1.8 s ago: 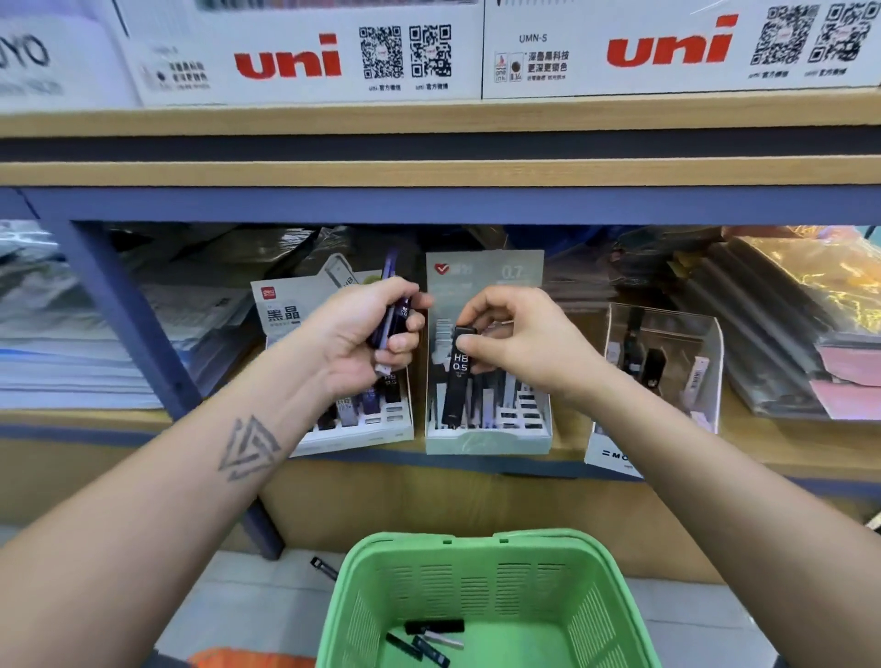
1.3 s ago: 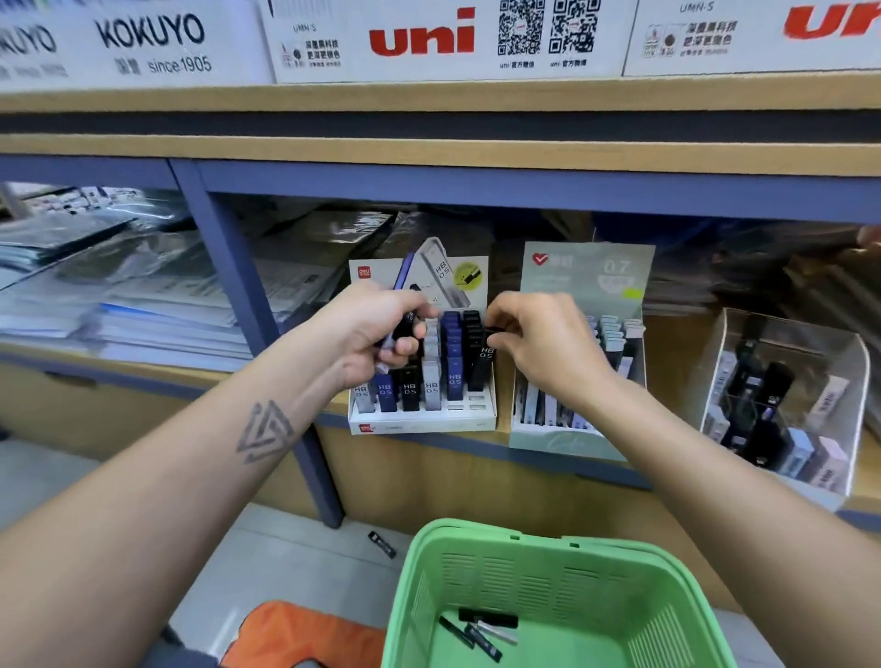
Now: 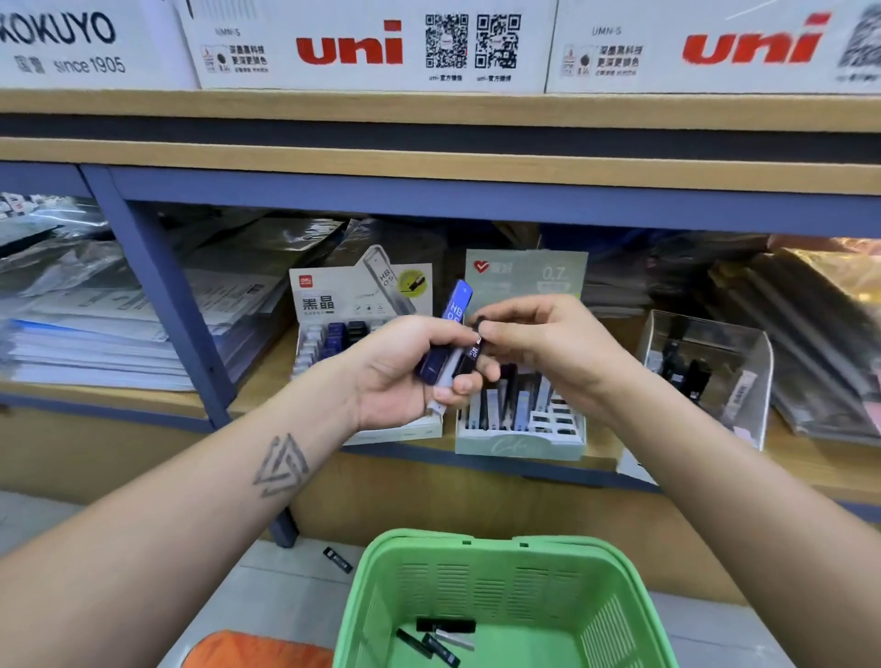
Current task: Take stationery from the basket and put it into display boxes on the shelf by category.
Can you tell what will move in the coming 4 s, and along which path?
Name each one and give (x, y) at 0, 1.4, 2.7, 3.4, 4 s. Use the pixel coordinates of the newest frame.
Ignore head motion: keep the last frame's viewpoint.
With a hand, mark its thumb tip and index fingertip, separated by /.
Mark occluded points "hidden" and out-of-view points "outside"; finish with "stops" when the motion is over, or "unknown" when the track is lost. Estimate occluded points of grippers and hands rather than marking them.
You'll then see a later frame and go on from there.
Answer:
blue HB 0.5 lead case: (446, 331) (627, 320) (637, 341) (644, 357) (607, 322)
slim black MONO lead case: (471, 354) (774, 380) (749, 394) (791, 403) (850, 416)
slim white lead case: (443, 386) (631, 375) (640, 386) (648, 400) (667, 369)
left hand: (480, 343)/(494, 350) (652, 352)/(657, 345) (666, 372)/(677, 369) (659, 405)/(702, 392) (637, 371)/(637, 367)
right hand: (483, 334)/(472, 322) (732, 362)/(733, 346) (715, 387)/(721, 378) (658, 378)/(653, 374) (688, 399)/(686, 370)

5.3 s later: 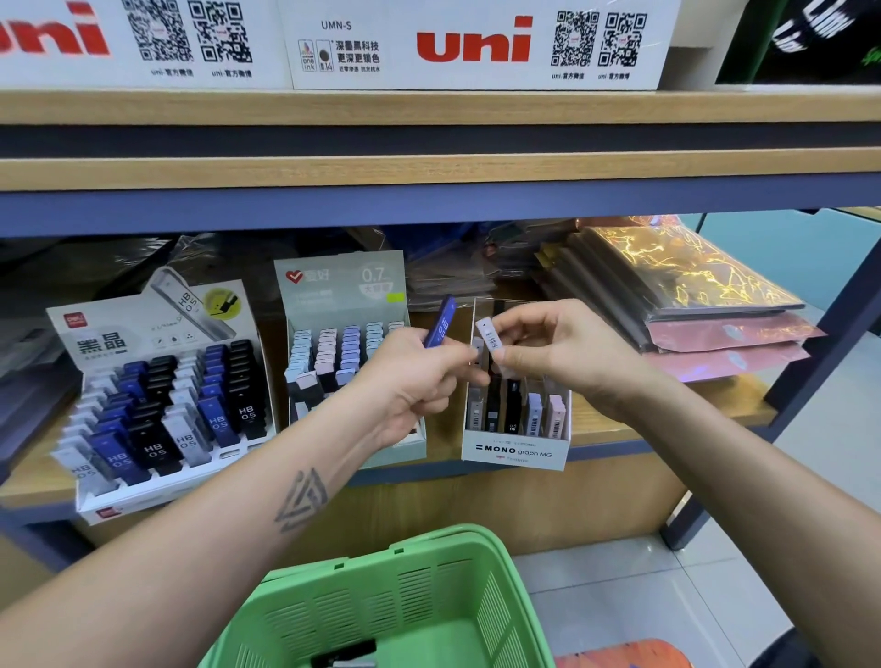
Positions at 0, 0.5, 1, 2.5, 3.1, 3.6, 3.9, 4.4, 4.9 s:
blue HB 0.5 lead case: (440, 324) (421, 315) (426, 314) (432, 320) (447, 332) (435, 361) (399, 361) (281, 386) (236, 415)
slim white lead case: (489, 335) (484, 342) (486, 332) (472, 360) (471, 353) hidden hidden hidden hidden
left hand: (470, 347)/(472, 362) (456, 361)/(453, 352) (452, 345)/(449, 353) (439, 346)/(443, 361) (456, 367)/(442, 377) (441, 364)/(468, 383) (386, 359)/(398, 383) (155, 393)/(179, 395) (103, 457)/(175, 382)
right hand: (496, 354)/(482, 337) (503, 354)/(497, 323) (498, 312)/(502, 300) (476, 393)/(474, 400) (480, 408)/(474, 408) (463, 342)/(458, 329) (424, 332)/(425, 325) (263, 363)/(253, 351) (204, 394)/(195, 387)

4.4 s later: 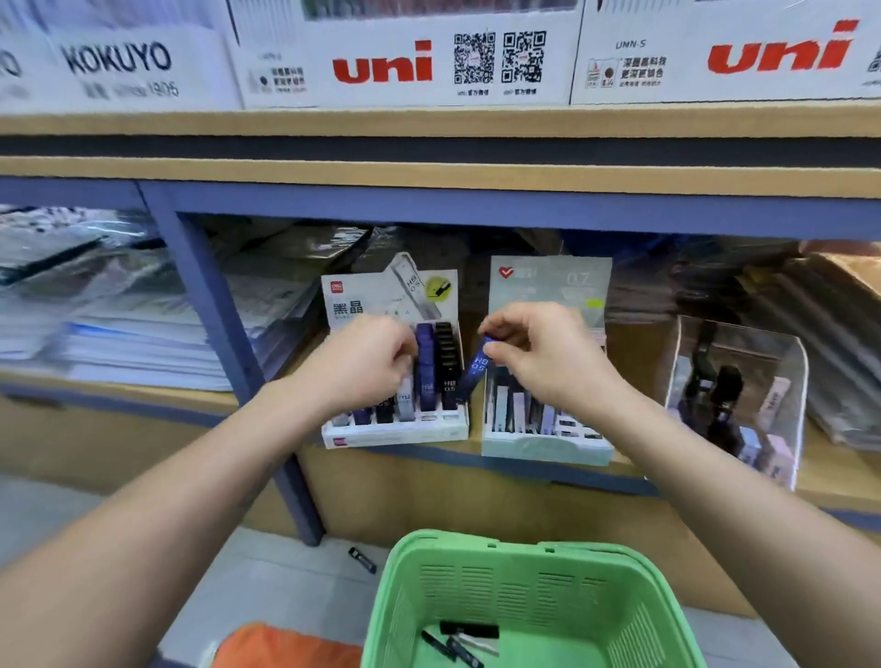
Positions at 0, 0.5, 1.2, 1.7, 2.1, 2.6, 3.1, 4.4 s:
blue HB 0.5 lead case: (475, 369) (427, 388) (420, 397) stops
black HB 0.5 lead case: (469, 628) (469, 628) (469, 628) (469, 628) (469, 628) (469, 628) (469, 628) (496, 664)
left hand: (396, 356)/(407, 361) (349, 399)/(400, 350) (354, 391)/(389, 356) (376, 520)/(376, 514) (420, 631)/(432, 620) (434, 649)/(443, 624) outside outside
right hand: (484, 346)/(476, 334) (425, 364)/(419, 357) (437, 373)/(415, 352) (438, 528)/(424, 530) (494, 639)/(478, 634) (495, 667)/(474, 630) outside/(477, 655) outside/(518, 659)

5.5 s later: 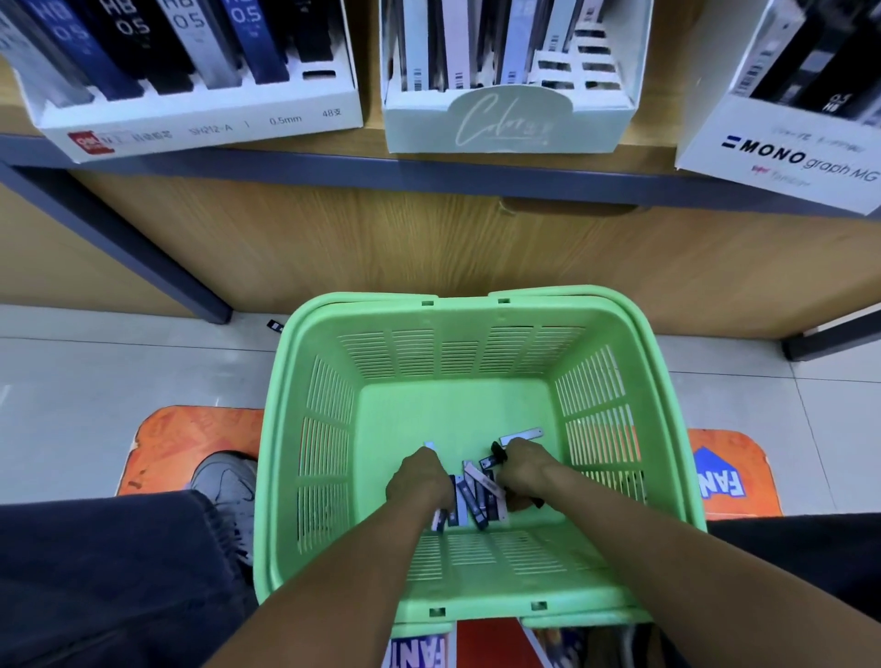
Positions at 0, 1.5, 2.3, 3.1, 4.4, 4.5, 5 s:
black HB 0.5 lead case: (500, 455) (483, 464) (486, 440) (459, 408) (454, 416) (451, 419) (452, 402)
bunch of assorted lead cases: (468, 496) (443, 450) (429, 448) (429, 460) (415, 434) (413, 435) (409, 421)
left hand: (449, 506)/(436, 483) (467, 470)/(452, 466) (463, 440)/(461, 450) (459, 452)/(461, 450) (436, 405)/(430, 405) (429, 406)/(424, 395) (436, 391)/(430, 387)
right hand: (515, 477)/(510, 478) (464, 470)/(457, 470) (463, 445)/(453, 445) (462, 426)/(429, 419) (429, 451)/(447, 431) (424, 463)/(439, 427) (431, 442)/(440, 404)

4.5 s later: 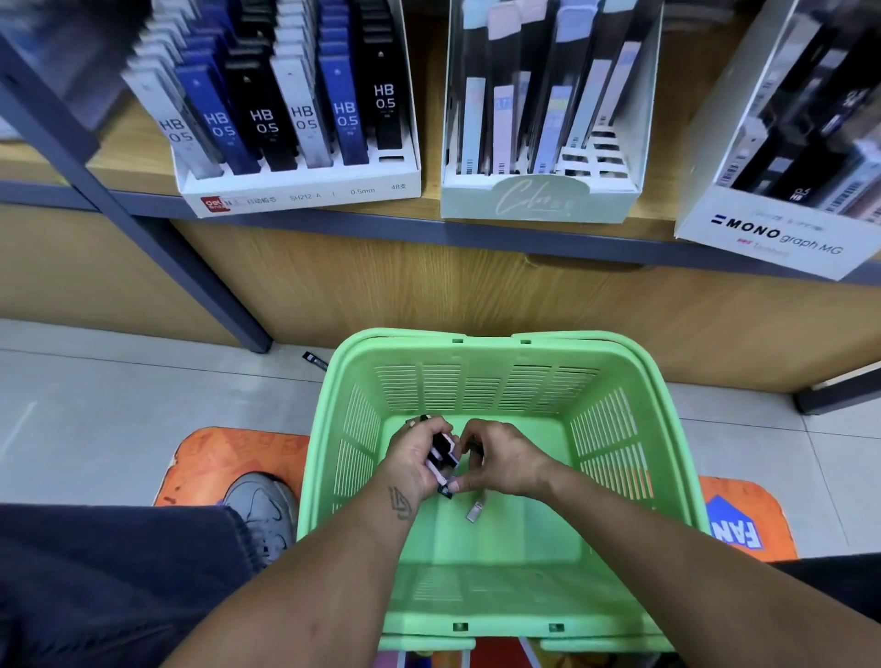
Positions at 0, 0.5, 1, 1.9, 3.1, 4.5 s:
black HB 0.5 lead case: (475, 448) (477, 429) (570, 370) (420, 78) (373, 77) (405, 84)
bunch of assorted lead cases: (442, 459) (442, 438) (451, 396) (263, 112) (245, 122) (764, 79)
left hand: (453, 437)/(448, 426) (461, 421)/(455, 418) (481, 418)/(490, 388) (342, 104)/(355, 89) (322, 100)/(329, 95) outside
right hand: (447, 490)/(461, 456) (456, 468)/(465, 434) (556, 367)/(509, 327) (403, 16)/outside (424, 39)/(385, 38) outside

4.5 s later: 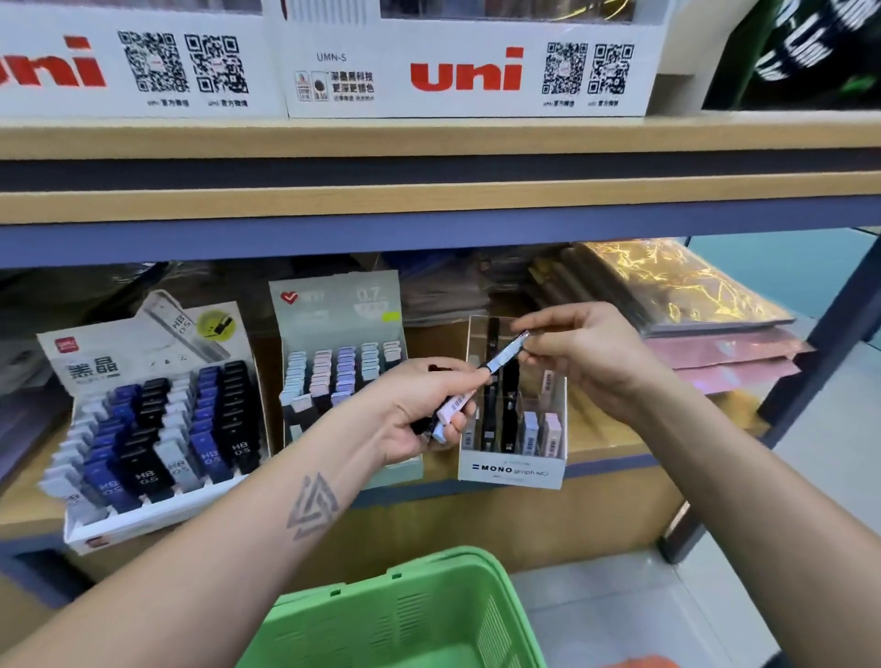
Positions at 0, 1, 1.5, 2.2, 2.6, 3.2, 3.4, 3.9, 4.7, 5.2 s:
bunch of assorted lead cases: (443, 413) (460, 399) (456, 396) (447, 376) (442, 371) (454, 377) (454, 382) (462, 377) (475, 387) (477, 409)
slim black MONO lead case: (505, 354) (519, 342) (502, 345) (515, 342) stops
slim pink lead case: (453, 405) (468, 405) (461, 403) (465, 354) (468, 359) (493, 365) (497, 361) (513, 348) (554, 382) (557, 385)
left hand: (490, 384)/(487, 381) (510, 382)/(504, 377) (494, 373)/(490, 371) (477, 351)/(486, 360) (476, 356)/(482, 364) (487, 371)/(501, 370) (486, 384)/(494, 381) (497, 372)/(499, 369) (514, 383)/(511, 381) (516, 397)/(521, 394)
right hand: (528, 349)/(515, 330) (522, 347)/(524, 314) (513, 326)/(514, 315) (523, 322)/(520, 310) (529, 323)/(511, 313) (496, 350)/(491, 340) (511, 352)/(501, 334) (530, 335)/(529, 321) (553, 373)/(550, 361) (502, 366)/(496, 362)

